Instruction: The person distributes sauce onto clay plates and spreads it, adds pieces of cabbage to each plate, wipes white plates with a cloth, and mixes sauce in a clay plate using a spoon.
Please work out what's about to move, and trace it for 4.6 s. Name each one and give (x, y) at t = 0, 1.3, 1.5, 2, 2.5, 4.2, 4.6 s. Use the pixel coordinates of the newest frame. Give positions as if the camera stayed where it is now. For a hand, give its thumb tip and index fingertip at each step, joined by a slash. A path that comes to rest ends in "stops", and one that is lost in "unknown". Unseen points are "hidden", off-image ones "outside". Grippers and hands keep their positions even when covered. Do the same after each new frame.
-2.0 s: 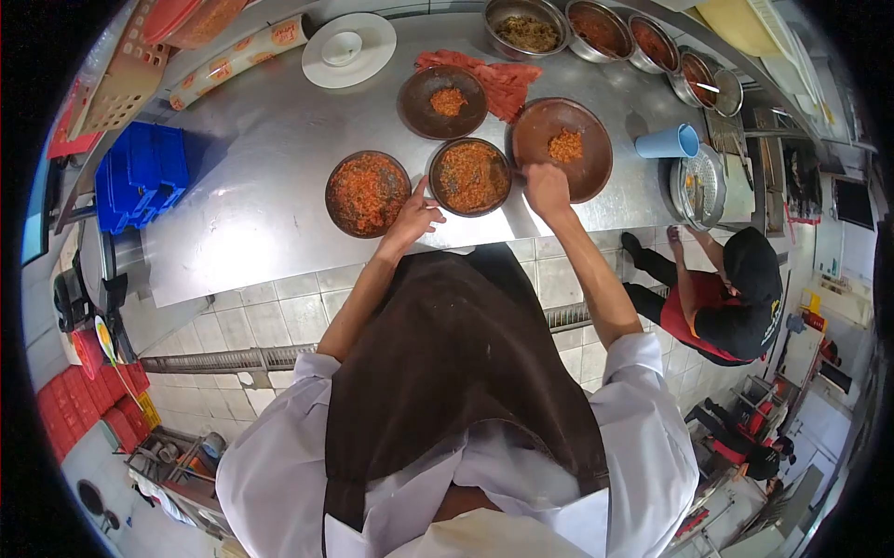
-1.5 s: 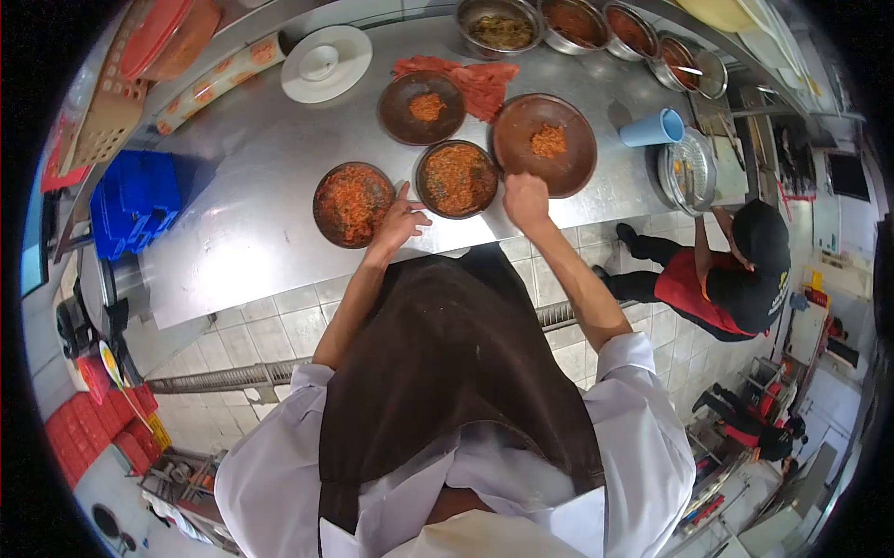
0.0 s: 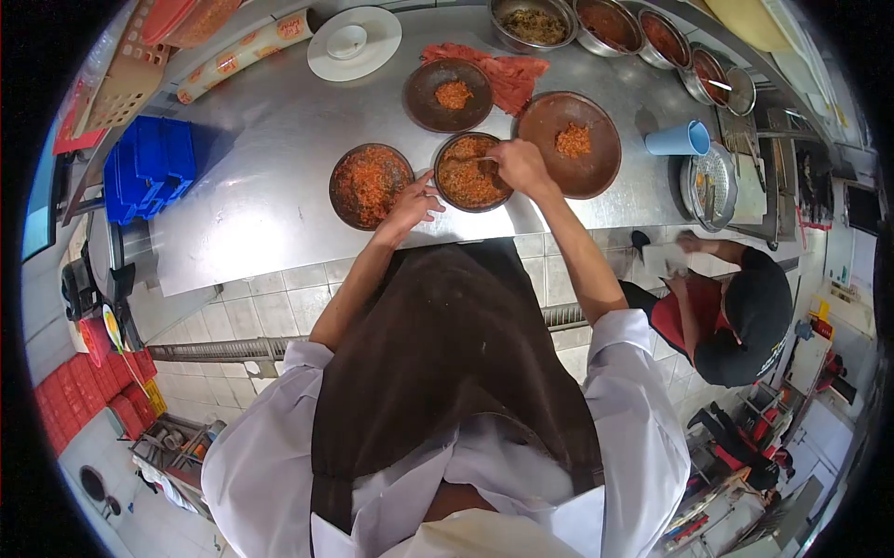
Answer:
metal spoon: (475, 158) (468, 93) (450, 79) (449, 71) (480, 73) (450, 113) hidden
left hand: (439, 205)/(431, 173) (395, 119)/(388, 103) (399, 120)/(395, 105) (396, 96)/(382, 79) (399, 93)/(391, 76) (396, 97)/(392, 84) (410, 101)/(407, 91)
right hand: (504, 161)/(494, 156) (486, 94)/(485, 94) (468, 87)/(464, 87) (467, 74)/(465, 72) (490, 58)/(492, 57) (465, 120)/(468, 122) (478, 93)/(482, 87)

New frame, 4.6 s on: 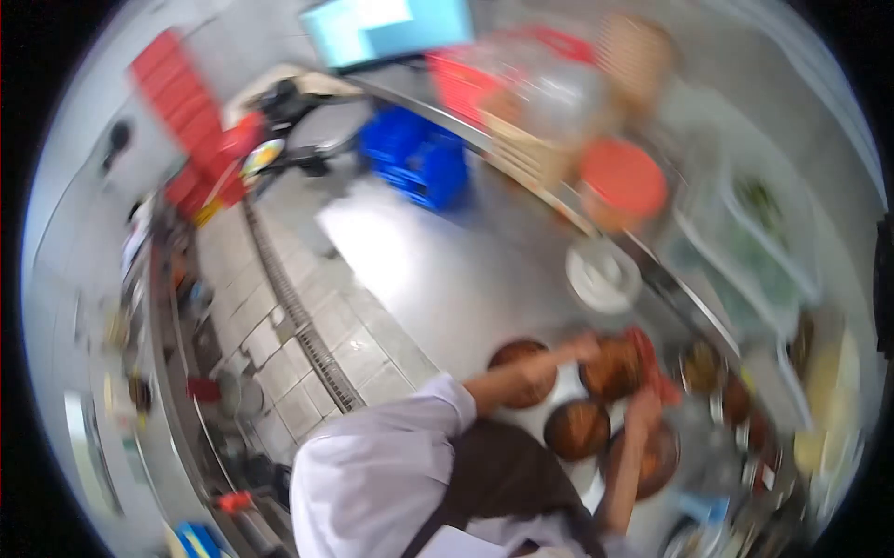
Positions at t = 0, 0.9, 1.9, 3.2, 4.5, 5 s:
metal spoon: hidden hidden (619, 372) (644, 477) (655, 452) (637, 473)
left hand: (595, 352)/(598, 342) (587, 359)/(590, 345) (562, 357)/(568, 341) (633, 442)/(644, 424) (634, 426)/(644, 411) (635, 428)/(645, 414)
right hand: (634, 391)/(638, 389) (628, 387)/(632, 382) (607, 380)/(607, 380) (644, 485)/(641, 484) (654, 462)/(654, 462) (634, 479)/(632, 480)

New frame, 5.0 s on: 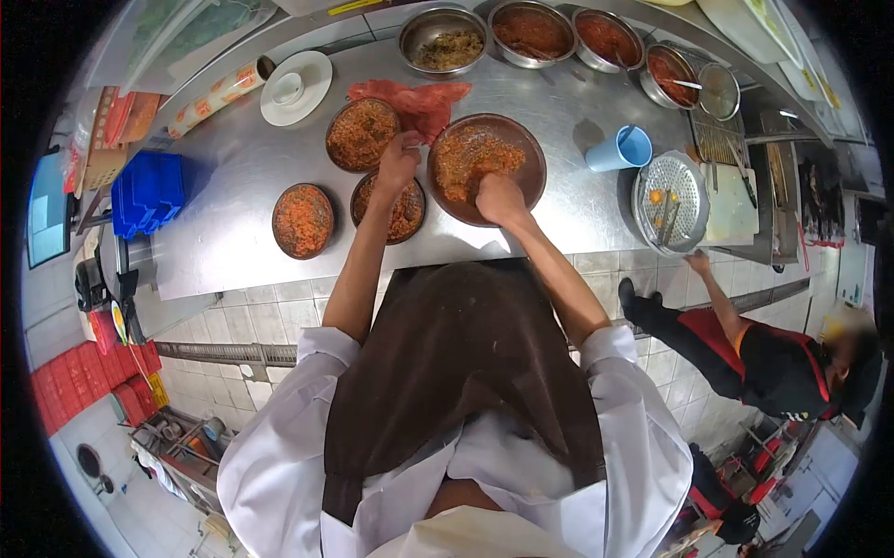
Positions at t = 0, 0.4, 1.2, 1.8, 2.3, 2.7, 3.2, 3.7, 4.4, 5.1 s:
metal spoon: (482, 186) (505, 175) (479, 196) (547, 185) (504, 171) (529, 167) (514, 163) (526, 148) (526, 145) (534, 172)
left hand: (414, 155)/(417, 134) (421, 157)/(421, 137) (413, 167)/(413, 144) (413, 168)/(413, 146) (419, 163)/(422, 139) (412, 160)/(414, 137) (410, 161)/(408, 141) (410, 165)/(408, 144) (417, 168)/(413, 149) (414, 172)/(413, 151)
right hand: (484, 194)/(488, 195) (511, 188)/(516, 192) (492, 210)/(494, 212) (553, 195)/(556, 196) (525, 186)/(528, 186) (541, 174)/(546, 173) (527, 168)/(527, 167) (538, 146)/(541, 146) (541, 143)/(540, 141) (547, 170)/(549, 171)

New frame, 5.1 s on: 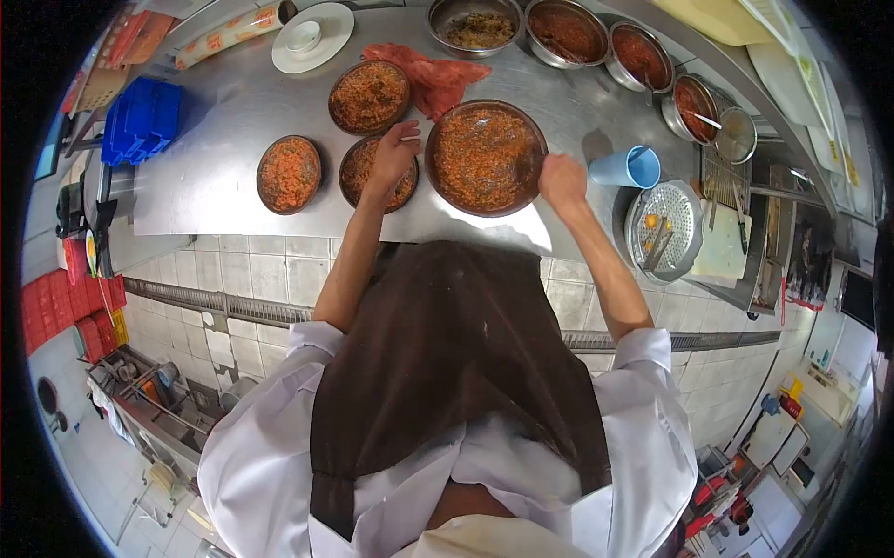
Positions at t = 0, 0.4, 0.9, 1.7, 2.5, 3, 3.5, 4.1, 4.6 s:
metal spoon: (536, 170) (539, 161) (531, 165) (540, 179) (526, 188) (535, 173) (544, 183) (496, 48) hidden
left hand: (414, 145)/(418, 123) (415, 142)/(417, 122) (411, 147)/(414, 125) (413, 146)/(417, 125) (410, 148)/(416, 125) (403, 173)/(406, 144) (365, 275)/(388, 260) (297, 247)/(317, 234) (263, 158)/(284, 119)
right hand: (551, 171)/(552, 172) (557, 165)/(559, 163) (547, 174)/(553, 173) (547, 189)/(552, 190) (538, 202)/(541, 206) (552, 180)/(553, 181) (560, 191)/(560, 191) (505, 51)/(507, 47) (558, 57)/(568, 54)

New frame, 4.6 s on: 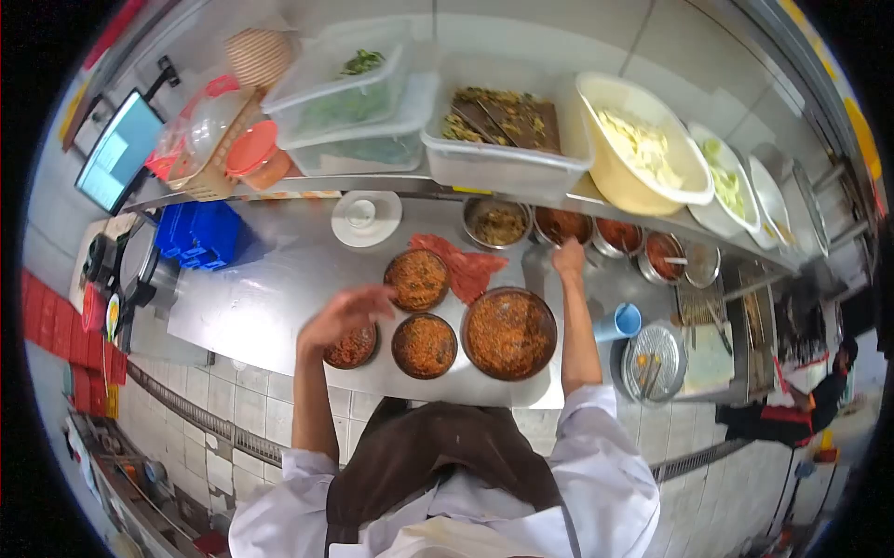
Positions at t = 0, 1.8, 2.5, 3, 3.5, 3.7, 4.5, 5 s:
pale cabbage piece: hidden hidden (626, 86) (606, 125) (491, 328) (482, 328) (510, 300) (528, 297)
left hand: (375, 320)/(392, 295) (594, 123)/(593, 103) (619, 65)/(615, 59) (600, 99)/(603, 86) (490, 329)/(490, 305) (477, 328)/(476, 305) (508, 296)/(516, 290) (516, 291)/(521, 284)
right hand: (559, 247)/(565, 242) (654, 136)/(649, 120) (646, 147)/(644, 126) (651, 118)/(651, 114) (656, 137)/(647, 121) (664, 134)/(655, 121) (690, 125)/(702, 104) (742, 143)/(749, 130)

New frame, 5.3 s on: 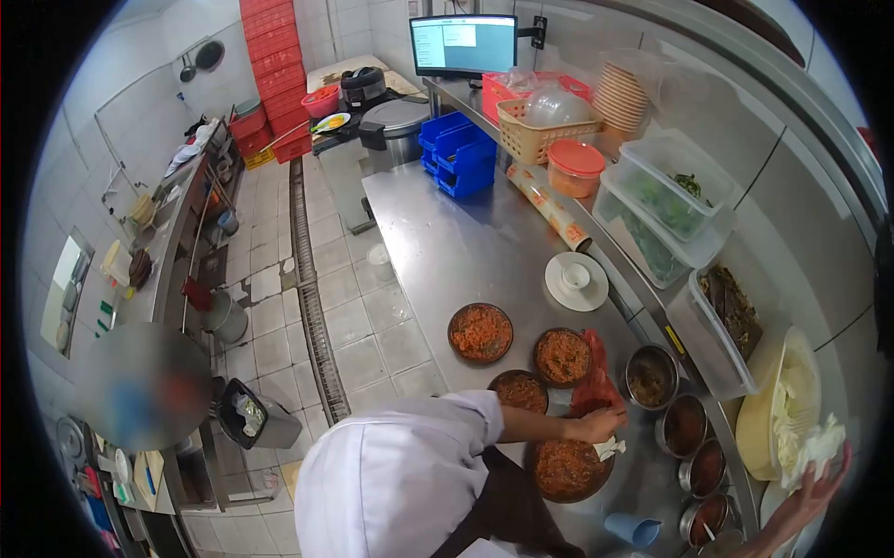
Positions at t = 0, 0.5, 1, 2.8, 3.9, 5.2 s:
pale cabbage piece: (821, 446) (590, 394) (568, 368) (576, 332) stops
pale cabbage piece: hidden hidden hidden hidden (522, 381) (500, 324)
left hand: (605, 430)/(621, 420) (573, 395)/(584, 384) (567, 359)/(566, 353) (481, 261)/(485, 257) (526, 370)/(535, 368) (495, 311)/(498, 309)
right hand: (818, 463)/(837, 444) (604, 392)/(594, 379) (574, 376)/(574, 382) (859, 342)/(868, 356) (535, 386)/(542, 382) (544, 385)/(549, 381)

